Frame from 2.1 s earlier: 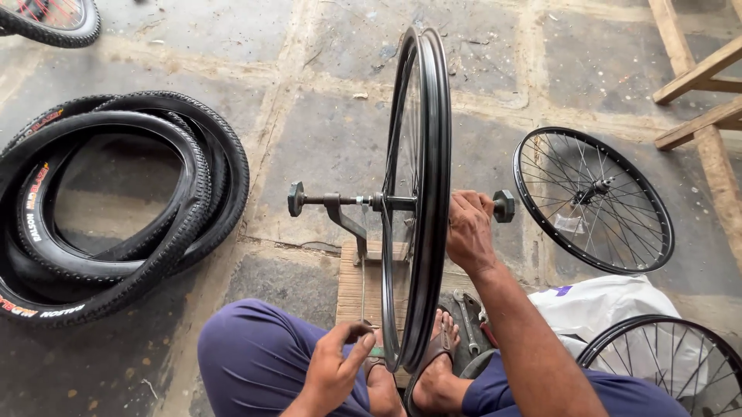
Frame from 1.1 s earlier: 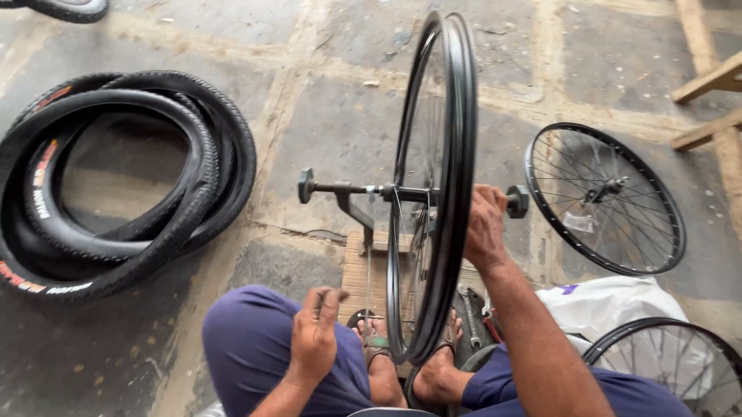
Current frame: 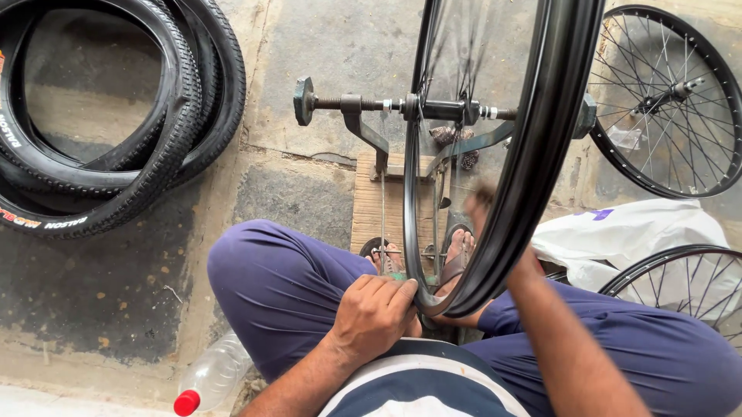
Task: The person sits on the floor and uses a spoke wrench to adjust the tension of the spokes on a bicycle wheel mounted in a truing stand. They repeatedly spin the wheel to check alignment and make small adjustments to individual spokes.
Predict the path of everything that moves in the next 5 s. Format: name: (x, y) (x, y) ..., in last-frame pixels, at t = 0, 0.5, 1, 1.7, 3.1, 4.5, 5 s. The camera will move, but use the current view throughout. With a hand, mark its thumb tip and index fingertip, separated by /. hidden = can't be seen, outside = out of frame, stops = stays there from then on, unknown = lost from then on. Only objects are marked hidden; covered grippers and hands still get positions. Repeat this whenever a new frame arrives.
black spoked bicycle wheel: (485, 112) (487, 113) (489, 113) (484, 111) (509, 93) stops
left hand: (412, 308)/(412, 281) (411, 304)/(413, 280) (412, 301)/(412, 279) (420, 314)/(417, 292) (434, 218)/(435, 207) (438, 222)/(442, 212) (438, 262)/(442, 243)
right hand: (467, 200)/(471, 187) (428, 258)/(446, 234) (423, 292)/(449, 241) (438, 241)/(451, 233) (448, 249)/(443, 229) (447, 247)/(443, 238) (460, 281)/(457, 266)

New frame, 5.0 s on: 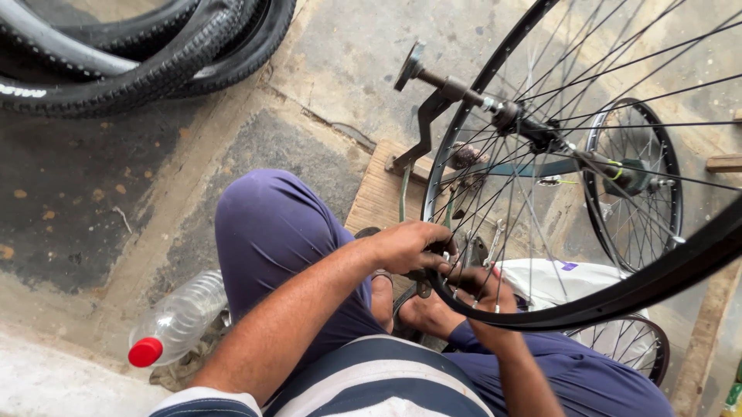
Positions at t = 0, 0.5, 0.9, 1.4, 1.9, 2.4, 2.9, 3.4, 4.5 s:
black spoked bicycle wheel: (552, 139) (569, 133) (561, 132) (558, 143) (554, 143) (556, 142) (571, 141) (553, 142) (548, 141)
small round metal spoke wrench: (448, 259) (440, 249) (433, 241) (425, 230) (436, 247) (446, 264) (472, 289) (435, 253) (443, 256)
left hand: (445, 269)/(451, 252) (447, 262)/(445, 248) (447, 251)/(458, 245) (428, 234)/(431, 216) (441, 255)/(440, 242) (453, 277)/(440, 264) (462, 291)/(486, 276) (448, 239)/(445, 207) (460, 245)/(447, 203)
right hand: (453, 292)/(453, 277) (444, 295)/(447, 284) (452, 306)/(451, 298) (452, 314)/(452, 300) (460, 320)/(461, 306) (467, 321)/(468, 303) (514, 332)/(515, 311) (441, 263)/(437, 245) (438, 257)/(442, 248)

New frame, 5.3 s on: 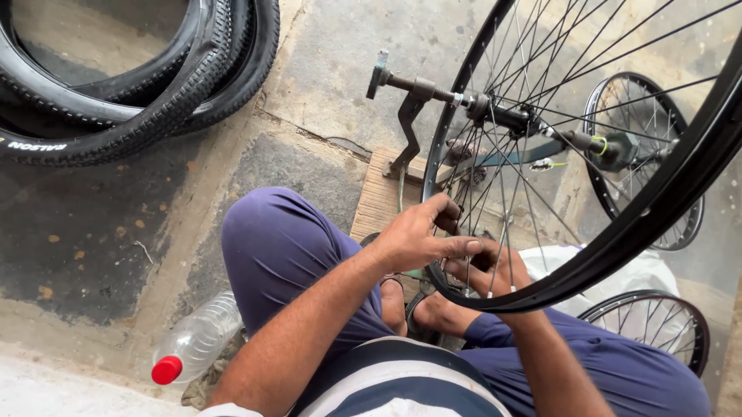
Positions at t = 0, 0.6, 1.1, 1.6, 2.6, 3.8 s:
black spoked bicycle wheel: (539, 123) (540, 119) (537, 124) (537, 121) (535, 126) (497, 123)
small round metal spoke wrench: (457, 261) (470, 280) (471, 283) (471, 287) (446, 261) hidden
left hand: (478, 246)/(455, 216) (487, 241)/(461, 218) (455, 233)/(441, 200) (485, 246)/(460, 223) (450, 224)/(443, 190) (437, 199)/(428, 180)
right hand: (452, 261)/(450, 256) (473, 271)/(461, 249) (429, 241)/(446, 235) (468, 283)/(454, 264) (446, 267)/(448, 250) (424, 253)/(422, 230)

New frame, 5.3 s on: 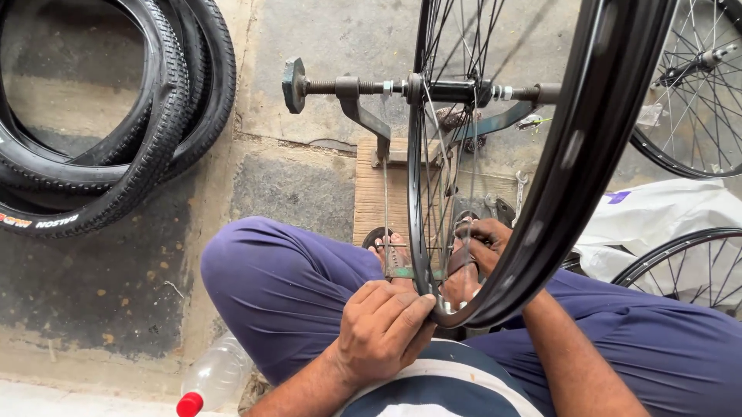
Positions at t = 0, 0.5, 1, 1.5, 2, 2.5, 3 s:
black spoked bicycle wheel: (504, 95) (490, 88) (498, 82) stops
small round metal spoke wrench: hidden (448, 234) (451, 239) (455, 239) (459, 238) (461, 248) (455, 243)
left hand: (434, 318)/(432, 296) (413, 214)/(411, 202) (442, 214)/(440, 205) (448, 243)/(434, 223) (447, 214)/(440, 195) (455, 224)/(441, 190) (453, 222)/(441, 190)
right hand: (464, 240)/(460, 230) (454, 243)/(448, 223) (450, 245)/(444, 231) (456, 280)/(455, 265) (452, 242)/(449, 226) (467, 260)/(463, 240) (443, 254)/(455, 243)

